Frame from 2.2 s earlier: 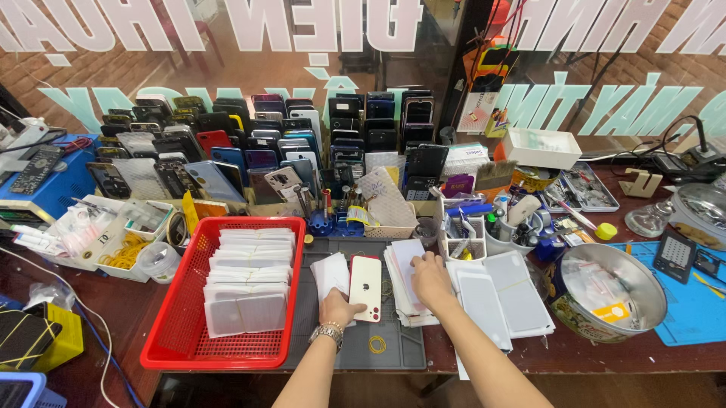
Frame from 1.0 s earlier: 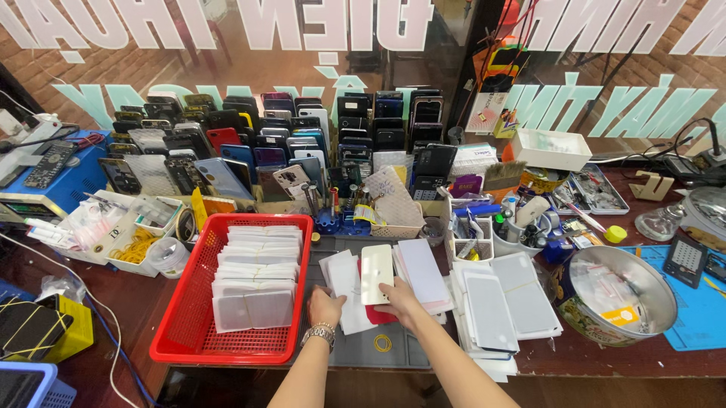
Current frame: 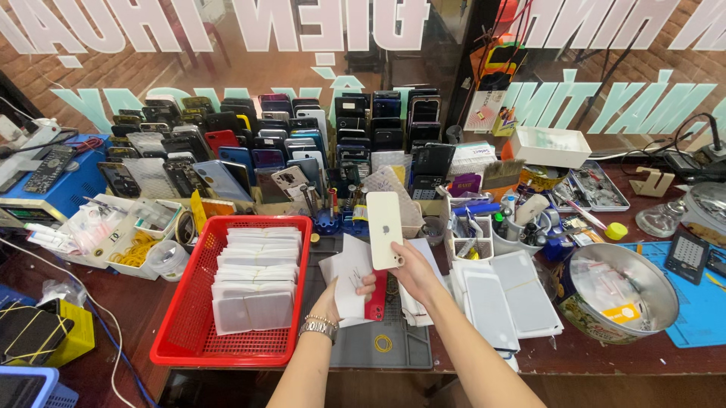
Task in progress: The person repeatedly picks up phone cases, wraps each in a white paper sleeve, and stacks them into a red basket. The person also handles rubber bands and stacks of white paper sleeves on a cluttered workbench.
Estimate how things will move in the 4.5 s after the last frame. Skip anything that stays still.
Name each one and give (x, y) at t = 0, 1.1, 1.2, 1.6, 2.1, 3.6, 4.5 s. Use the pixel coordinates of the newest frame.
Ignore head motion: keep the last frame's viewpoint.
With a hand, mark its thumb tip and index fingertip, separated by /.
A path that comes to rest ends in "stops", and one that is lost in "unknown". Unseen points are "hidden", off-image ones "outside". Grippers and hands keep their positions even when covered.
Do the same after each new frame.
white phone back cover: (385, 230) (403, 232) (403, 231) (385, 248) (387, 258) (404, 243) (372, 283)
white paper sleeve: (354, 275) (355, 281) (355, 281) (349, 253) (363, 293) (364, 293) (367, 297)
left hand: (359, 270)/(365, 274) (360, 270)/(359, 271) (360, 268)/(358, 269) (329, 250)/(340, 241) (346, 243)/(376, 253) (370, 269)/(375, 274) (371, 265)/(378, 270)
right hand: (395, 244)/(386, 235) (423, 232)/(420, 221) (424, 229)/(422, 219) (405, 252)/(401, 245) (405, 250)/(398, 247) (417, 224)/(417, 224) (392, 251)/(390, 243)

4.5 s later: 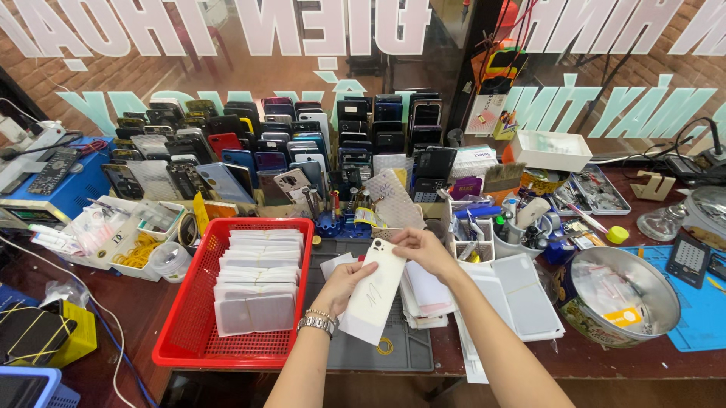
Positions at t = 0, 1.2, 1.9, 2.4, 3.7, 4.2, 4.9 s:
white phone back cover: (375, 283) (415, 265) (425, 279) stops
red phone back cover: (376, 299) (376, 299) (363, 279) (363, 280) (419, 215) (398, 263) (431, 212)
white paper sleeve: (370, 298) (415, 270) (427, 283) stops
white paper sleeve: hidden (345, 274) (345, 274) (347, 281) (358, 258) (349, 248) (372, 285)
left hand: (374, 266)/(381, 271) (370, 299)/(346, 291) (363, 298)/(358, 293) (352, 291)/(334, 288) (360, 252)/(359, 252) (300, 254)/(340, 238) (380, 270)/(381, 267)
right hand: (395, 252)/(393, 244) (418, 275)/(417, 255) (372, 291)/(358, 279) (385, 273)/(379, 270) (424, 220)/(427, 203) (400, 255)/(393, 244) (438, 216)/(444, 200)

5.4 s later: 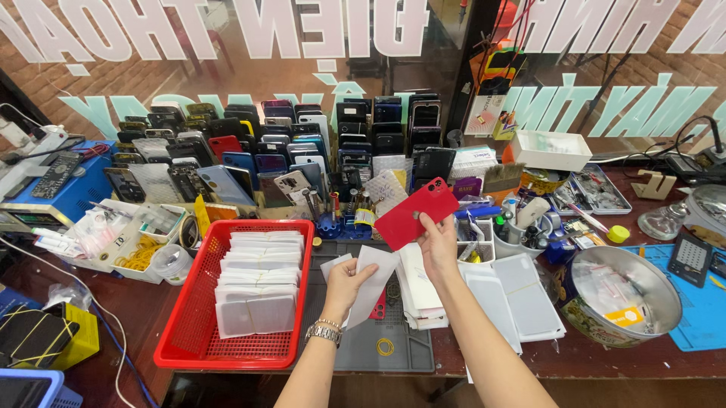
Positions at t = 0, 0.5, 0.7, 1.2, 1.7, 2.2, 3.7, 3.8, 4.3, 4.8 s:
red phone back cover: (415, 214) (394, 231) (384, 245) (380, 285) (422, 269) (417, 267) (425, 293) stops
red phone back cover: (379, 304) (379, 304) (379, 304) (379, 304) (379, 304) (379, 304) (393, 248) (392, 249) (378, 266) (386, 259)
white paper sleeve: (369, 284) (372, 291) (373, 293) (379, 285) (421, 269) (417, 268) (425, 293) stops
white paper sleeve: (334, 269) (334, 269) (334, 269) (334, 269) (336, 272) (340, 276) (344, 280) (343, 277) (357, 274) (360, 273)
left hand: (376, 268)/(377, 265) (373, 264)/(380, 272) (372, 264)/(378, 273) (370, 252)/(377, 262) (351, 270)/(345, 268) (375, 307)/(347, 296) (358, 316)/(357, 299) (355, 310)/(358, 296) (349, 246)/(358, 249) (367, 249)/(367, 245)
right hand: (423, 214)/(429, 200) (408, 224)/(403, 212) (394, 235)/(390, 222) (396, 236)/(389, 232) (432, 264)/(436, 248) (401, 276)/(398, 254) (391, 243)/(392, 242) (391, 243)/(390, 241) (379, 260)/(376, 261) (387, 249)/(380, 248)

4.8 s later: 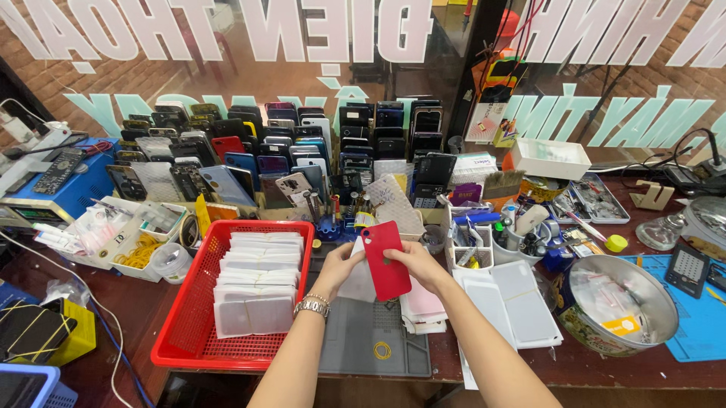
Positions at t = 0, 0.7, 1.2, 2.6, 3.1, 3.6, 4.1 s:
red phone back cover: (386, 261) (404, 213) (390, 262) (393, 242) (394, 274) (419, 282) (417, 283)
white paper sleeve: (358, 275) (367, 282) (352, 253) (380, 289) (394, 272) (420, 281) (418, 282)
bundle of sleeved phone covers: (423, 300) (423, 300) (423, 300) (423, 300) (423, 300) (430, 284) (435, 278)
left hand: (366, 251)/(366, 248) (371, 262)/(367, 263) (294, 248)/(337, 239) (379, 267)/(385, 275) (387, 247)/(392, 251) (410, 279)/(400, 287) (418, 283)/(395, 281)
right hand: (387, 252)/(380, 251) (411, 215)/(412, 201) (392, 255)/(384, 247) (401, 231)/(404, 213) (403, 272)/(403, 253) (429, 280)/(444, 260) (418, 281)/(436, 268)

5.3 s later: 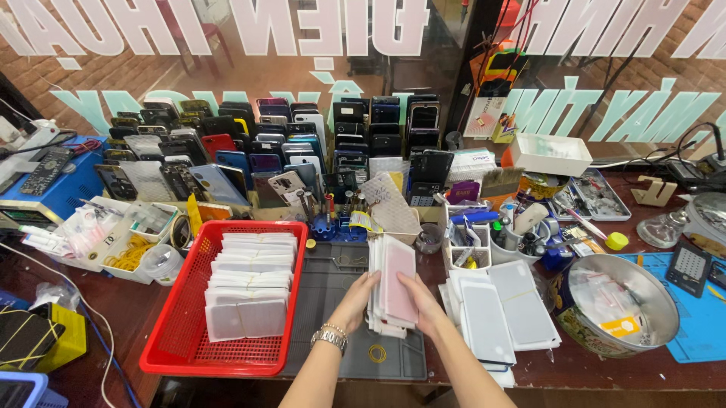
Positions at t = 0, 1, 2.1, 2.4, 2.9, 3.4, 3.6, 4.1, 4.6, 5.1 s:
red phone back cover: (398, 281) (387, 289) (358, 274) (352, 285) (349, 280) (320, 257) (322, 260) (323, 262) (317, 263) (324, 271)
white paper sleeve: (398, 281) (387, 289) (358, 274) (352, 285) (349, 280) (320, 257) (322, 260) (323, 262) (317, 263) (324, 271)
bundle of sleeved phone covers: (391, 284) (392, 293) (357, 273) (351, 283) (347, 280) (319, 261) (320, 264) (321, 267) (314, 268) (323, 276)
stack of sleeves and covers with a dark red cover: (389, 317) (405, 301) stops
yellow rubber band: (378, 354) (378, 354) (378, 354) (378, 354) (378, 354) (378, 354) (378, 354) (378, 354) (378, 354) (370, 334)
left hand: (378, 274)/(382, 271) (378, 285)/(377, 288) (353, 278)/(349, 259) (349, 293)/(346, 270) (353, 285)/(342, 263) (315, 256)/(322, 248) (317, 257)/(325, 251) (317, 261)/(314, 249) (311, 261)/(321, 257) (319, 267)/(332, 264)
right hand: (401, 275)/(395, 269) (390, 299)/(413, 279) (365, 287)/(374, 267) (358, 298)/(365, 269) (355, 288)/(357, 268) (369, 320)/(367, 317) (377, 350)/(375, 341) (376, 343)/(381, 333) (369, 290)/(377, 285) (373, 329)/(374, 323)

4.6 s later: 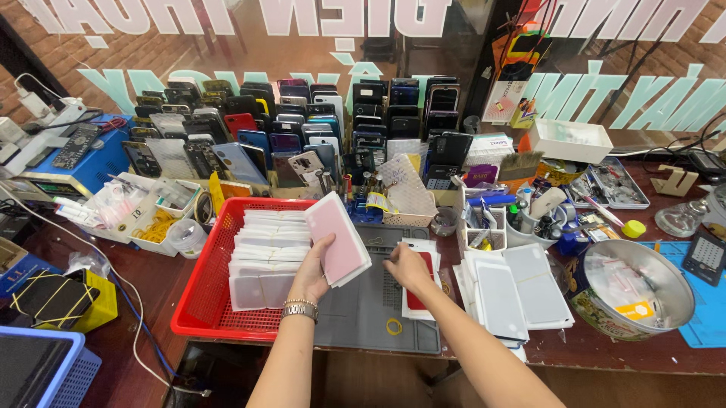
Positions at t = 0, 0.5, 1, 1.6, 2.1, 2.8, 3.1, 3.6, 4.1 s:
red phone back cover: (337, 239) (344, 247) (340, 252) (351, 263) (357, 259) (360, 279) (345, 261) (277, 262) (259, 298)
white paper sleeve: (337, 239) (344, 247) (340, 252) (351, 263) (357, 259) (360, 279) (345, 261) (277, 262) (259, 298)
bundle of sleeved phone covers: (338, 240) (346, 248) (343, 253) (354, 263) (359, 259) (360, 277) (347, 261) (277, 262) (259, 296)
yellow rubber band: (395, 326) (385, 310) (384, 277) stops
left hand: (331, 237)/(340, 234) (340, 243)/(351, 241) (335, 248)/(343, 245) (350, 253)/(357, 249) (354, 250)/(367, 249) (373, 267)/(378, 260) (356, 256)/(352, 240) (250, 262)/(247, 254) (233, 283)/(227, 275)
right hand: (385, 268)/(392, 264) (388, 306)/(388, 300) (388, 269)/(388, 266) (381, 252)/(381, 254) (393, 231)/(390, 238) (356, 257)/(357, 269) (374, 230)/(379, 228) (293, 246)/(301, 236) (275, 302)/(274, 276)

